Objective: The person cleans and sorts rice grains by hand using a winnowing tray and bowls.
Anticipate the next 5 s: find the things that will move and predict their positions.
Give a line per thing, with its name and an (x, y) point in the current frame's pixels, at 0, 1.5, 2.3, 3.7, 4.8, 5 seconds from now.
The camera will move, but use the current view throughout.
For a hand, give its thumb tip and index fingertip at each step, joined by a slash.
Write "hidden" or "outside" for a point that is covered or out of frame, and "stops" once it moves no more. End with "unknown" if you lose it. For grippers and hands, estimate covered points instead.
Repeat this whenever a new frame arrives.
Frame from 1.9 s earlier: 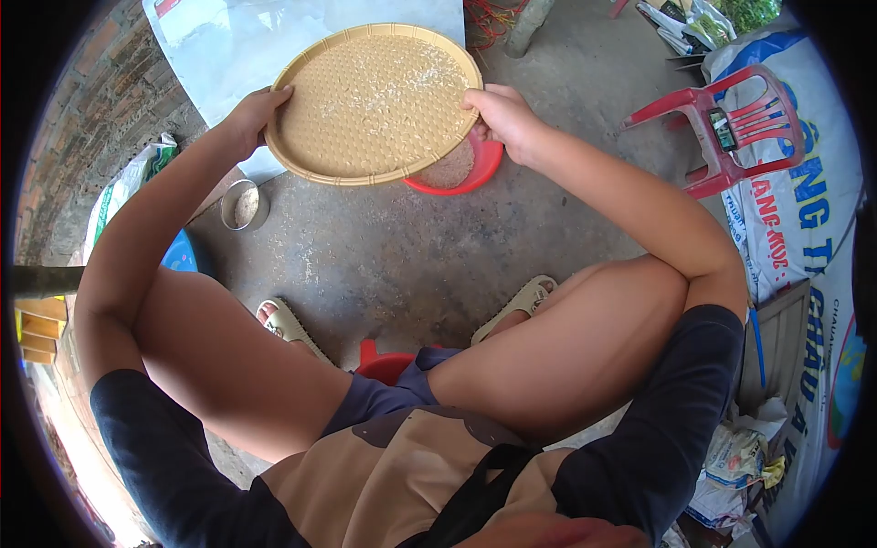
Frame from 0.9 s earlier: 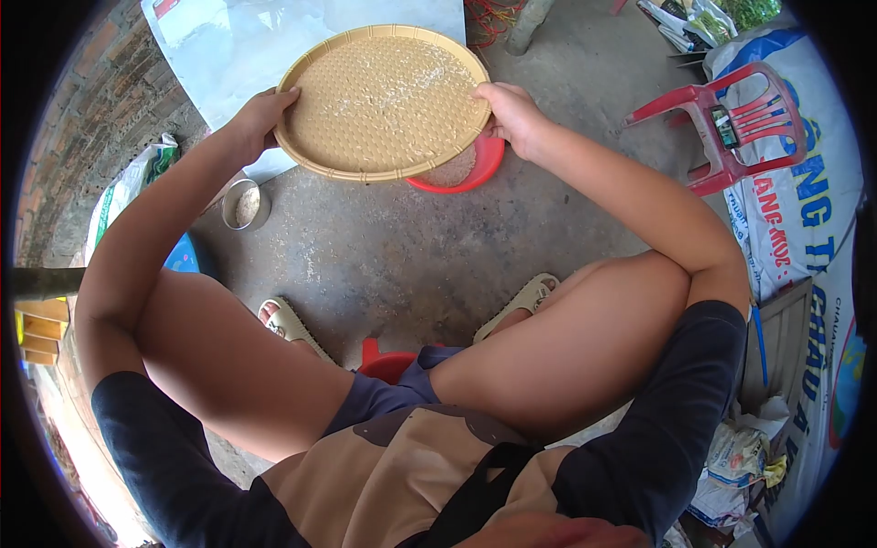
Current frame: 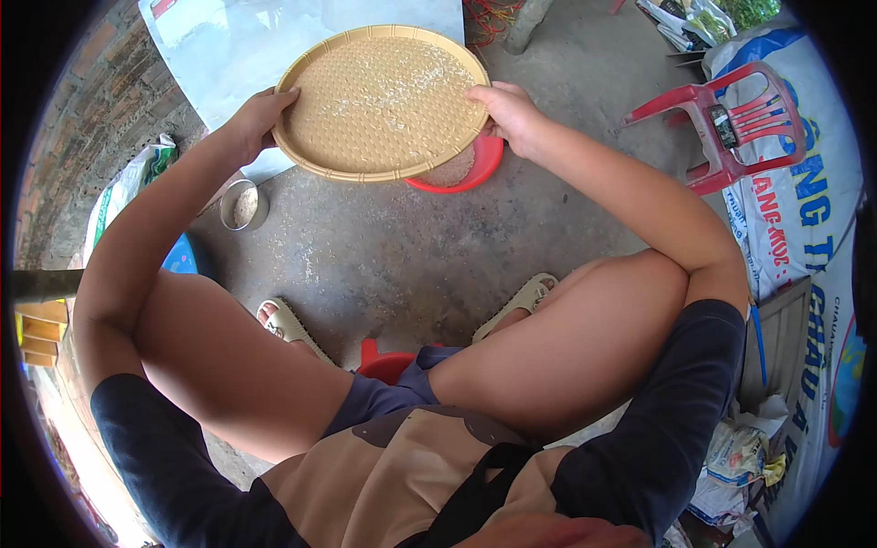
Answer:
round woven winnowing tray: (381, 103) (398, 105) (399, 107) (403, 105) (384, 102) (377, 107)
left hand: (297, 88)/(302, 96) (309, 97)/(315, 104) (312, 102)/(317, 112) (311, 98)/(318, 105) (299, 92)/(305, 100) (290, 97)/(298, 105)
right hand: (469, 92)/(466, 97) (481, 85)/(484, 91) (475, 86)/(478, 93) (491, 87)/(485, 90) (475, 90)/(472, 98) (462, 98)/(462, 105)

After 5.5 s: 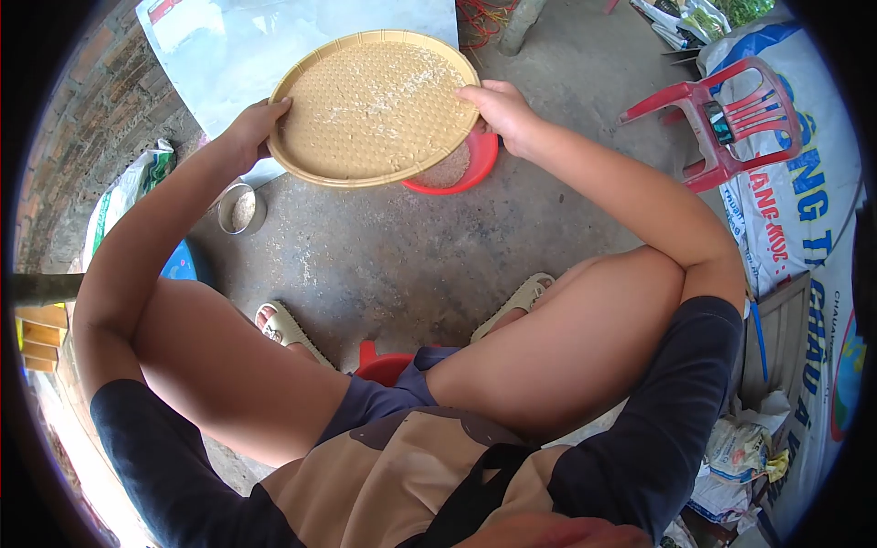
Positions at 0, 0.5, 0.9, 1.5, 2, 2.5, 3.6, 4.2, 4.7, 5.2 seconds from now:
round woven winnowing tray: (374, 108) (378, 108) (369, 108) (382, 109) (381, 107) (379, 108) (394, 109) (380, 106) (373, 105) (358, 105)
right hand: (459, 94)/(458, 101) (460, 93)/(461, 102) (452, 94)/(452, 104) (466, 89)/(464, 98) (468, 86)/(466, 96) (463, 87)/(461, 98) (478, 84)/(476, 94) (465, 92)/(467, 101) (460, 93)/(458, 102) (452, 94)/(450, 105)

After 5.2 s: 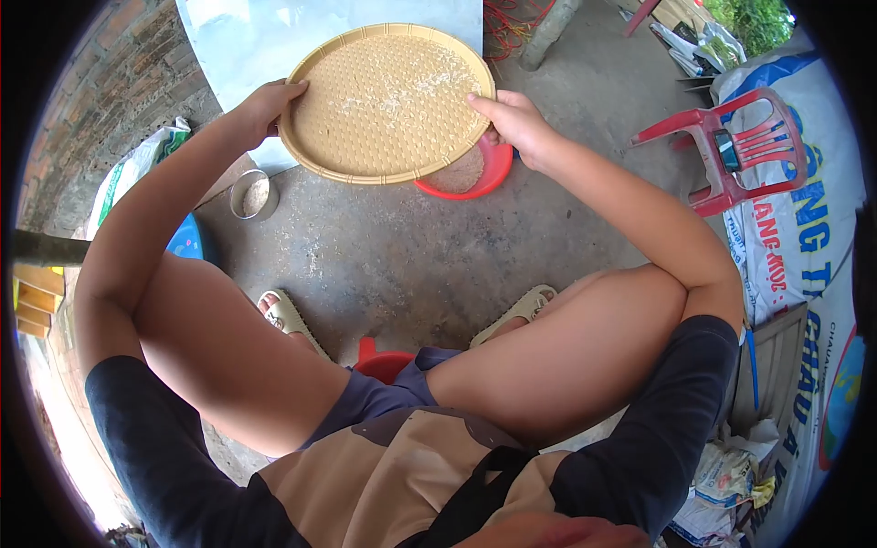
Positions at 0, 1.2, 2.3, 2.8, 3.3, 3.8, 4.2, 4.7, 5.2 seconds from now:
round woven winnowing tray: (386, 103) (407, 115) (412, 133) (404, 110) (373, 104) (368, 100) (180, 179) (159, 203) (271, 171)
small steel cup: (254, 196) (248, 199) hidden (323, 182) (323, 182) (323, 182) (323, 182) (329, 176) (362, 153)
blue plastic basin: (186, 240) (186, 240) (186, 240) (186, 240) (165, 277) (204, 241) stops
red plastic bowl: (465, 163) (465, 163) (465, 163) (465, 163) (465, 163) (465, 163) (447, 151) (454, 148) (454, 148)
left hand: (307, 83)/(311, 93) (258, 199)/(250, 215) (322, 129)/(348, 124) (208, 198)/(242, 184) (221, 227)/(231, 212) (292, 112)/(309, 111) (136, 202)/(136, 195) (123, 227)/(115, 209) (195, 166)/(200, 156)
right hand: (478, 102)/(475, 112) (473, 92)/(468, 96) (486, 119)/(480, 118) (472, 68)/(469, 70) (444, 61)/(441, 63) (462, 68)/(453, 72) (439, 166)/(438, 151) (336, 181)/(363, 174) (358, 165)/(363, 154)

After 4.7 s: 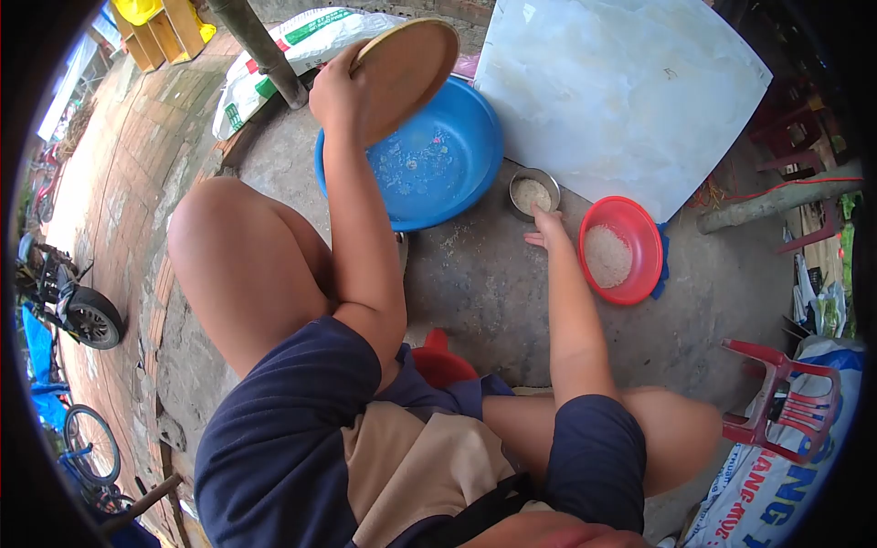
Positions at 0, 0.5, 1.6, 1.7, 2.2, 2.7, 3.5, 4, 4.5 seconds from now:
round woven winnowing tray: (401, 79) (511, 152) (511, 238) (513, 231) (507, 197) (518, 221) stops
small steel cup: (534, 193) (574, 202) (636, 250) (641, 246) (633, 252) (594, 219) (651, 353) (638, 351) (636, 347)
left hand: (363, 63)/(368, 41) (471, 90)/(475, 84) (506, 188)/(505, 186) (503, 183)/(502, 181) (472, 168)/(464, 162) (577, 216)/(571, 199) (590, 246)/(585, 252) (588, 245)/(584, 252) (581, 262)/(587, 246)
right hand: (531, 200)/(549, 212) (559, 205)/(566, 199) (637, 270)/(650, 249) (642, 265)/(657, 246) (631, 273)/(644, 278) (606, 233)/(615, 233) (635, 355)/(622, 362) (628, 351)/(615, 354) (620, 351)/(606, 358)

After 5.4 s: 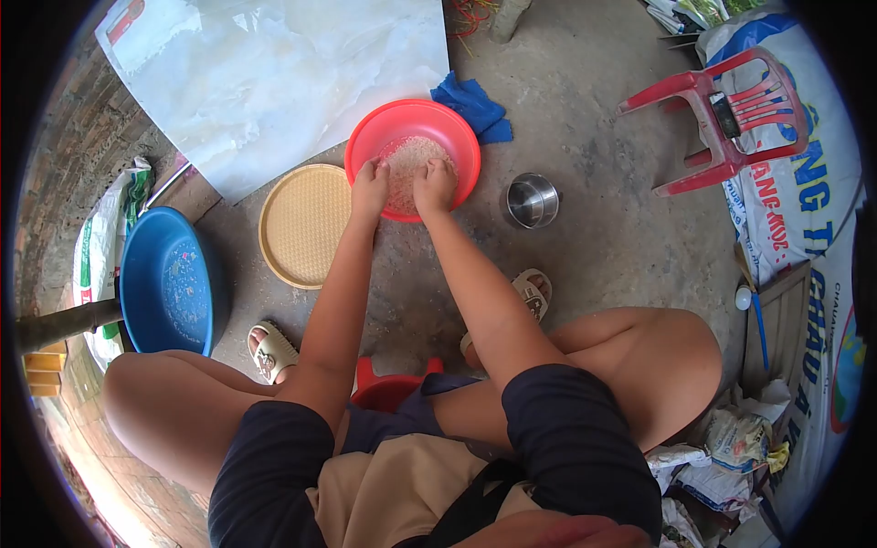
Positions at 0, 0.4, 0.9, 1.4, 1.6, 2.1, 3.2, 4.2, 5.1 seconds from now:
round woven winnowing tray: (314, 226) (314, 226) (314, 226) (314, 226) (314, 226) (314, 226) (314, 226) (314, 226) (300, 244)
handful of rice grains: hidden hidden (410, 164) (414, 163) (414, 168) (403, 159) (317, 221) (323, 253) (306, 248)
left hand: (383, 163)/(377, 157) (382, 152)/(366, 151) (398, 149)/(398, 143) (403, 146)/(412, 142) (401, 147)/(416, 143) (388, 138)/(403, 135) (305, 212)/(312, 201) (299, 193)/(306, 208) (253, 281)/(257, 289)
right hand: (425, 166)/(431, 159) (436, 160)/(442, 159) (426, 154)/(420, 153) (432, 154)/(420, 149) (434, 156)/(418, 153) (425, 142)/(406, 140) (318, 200)/(313, 202) (310, 198)/(318, 213) (342, 212)/(355, 212)

